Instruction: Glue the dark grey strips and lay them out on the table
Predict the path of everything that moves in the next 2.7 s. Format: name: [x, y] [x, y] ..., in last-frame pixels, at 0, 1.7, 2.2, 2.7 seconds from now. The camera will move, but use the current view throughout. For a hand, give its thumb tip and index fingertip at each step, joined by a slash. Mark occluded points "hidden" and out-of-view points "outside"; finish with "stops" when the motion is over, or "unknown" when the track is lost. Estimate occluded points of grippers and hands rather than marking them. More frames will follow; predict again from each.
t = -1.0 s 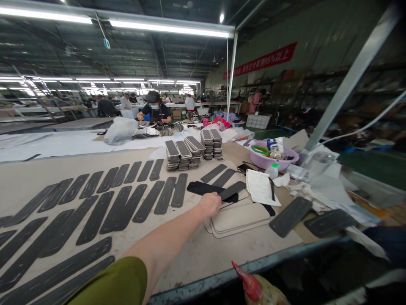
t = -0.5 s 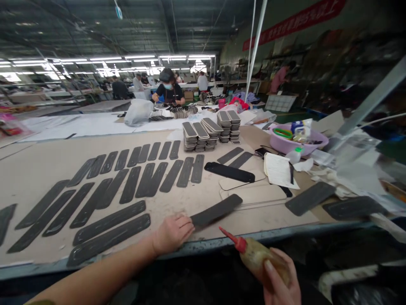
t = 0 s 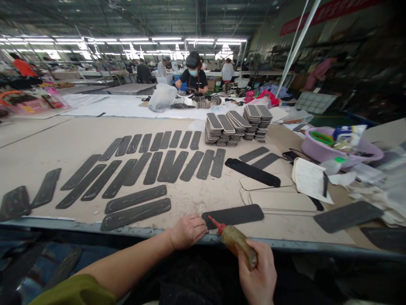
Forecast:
glue bottle with red nozzle: [237, 242] [235, 240] [242, 252] [286, 248]
right hand: [242, 248]/[246, 244] [240, 243]/[243, 238] [246, 255]/[251, 252] [288, 250]/[298, 253]

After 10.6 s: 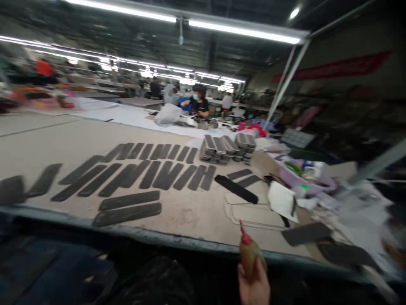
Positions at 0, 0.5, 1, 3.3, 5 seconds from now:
glue bottle with red nozzle: hidden [229, 256] [226, 233] [318, 212] [318, 212]

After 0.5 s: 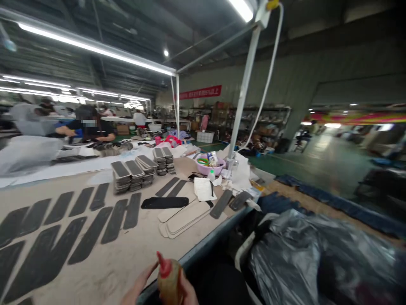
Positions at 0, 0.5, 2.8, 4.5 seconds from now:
glue bottle with red nozzle: [170, 283] [161, 262] [221, 186] [221, 186]
black and beige rounded panel: [165, 202] [165, 202] [165, 202] [160, 215]
right hand: [180, 268]/[165, 273] [180, 275]/[181, 246] unknown

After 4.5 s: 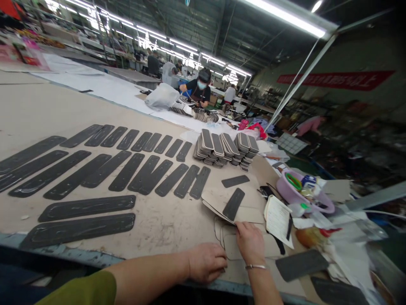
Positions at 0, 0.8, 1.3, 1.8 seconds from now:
black and beige rounded panel: [223, 210] [232, 202] [227, 200] [225, 201]
short dark grey strip: [233, 203] [233, 203] [236, 196] [237, 190]
left hand: [221, 274]/[224, 270] [221, 212]/[222, 201] [224, 213]/[225, 204] [225, 217]/[224, 213]
right hand: [240, 230]/[235, 226] [243, 207]/[243, 210] unknown

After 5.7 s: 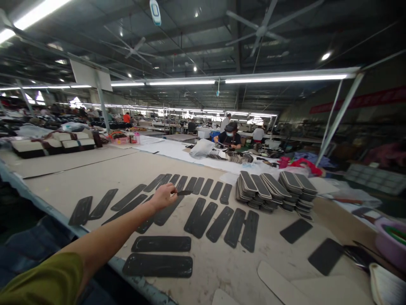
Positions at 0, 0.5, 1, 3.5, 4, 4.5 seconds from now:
long dark grey strip: [180, 193] [210, 265] outside [249, 291] outside outside
left hand: [175, 194]/[176, 195] [196, 262]/[201, 264] outside [235, 278]/[231, 284] [213, 291]/[207, 287] unknown

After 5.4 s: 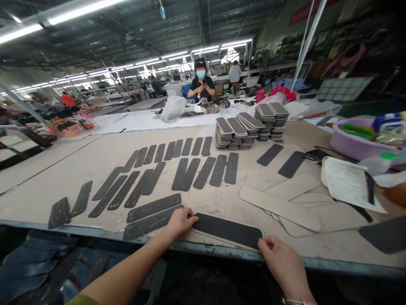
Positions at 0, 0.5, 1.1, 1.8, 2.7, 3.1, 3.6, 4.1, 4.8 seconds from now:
long dark grey strip: [226, 230] [225, 228] [226, 230] [224, 227] [220, 225] [226, 228] [219, 230] [226, 228] [224, 228]
beige rounded panel: [226, 232] [226, 232] [226, 232] [223, 228] [219, 226] [226, 229] [219, 231] [225, 229] [225, 229]
left hand: [196, 218]/[193, 220] [196, 217]/[192, 220] [194, 218]/[191, 214] [193, 229]/[198, 224] [193, 227]/[198, 228] [194, 228]/[196, 229] [187, 222]/[193, 220] [229, 248]/[230, 219] [202, 234]/[208, 217]
right hand: [261, 239]/[263, 251] [264, 239]/[263, 250] [261, 239]/[262, 250] [262, 239]/[264, 248] [241, 235]/[244, 221] [205, 243]/[213, 219] [237, 242]/[241, 223] [240, 243]/[244, 225] [214, 246]/[221, 220]

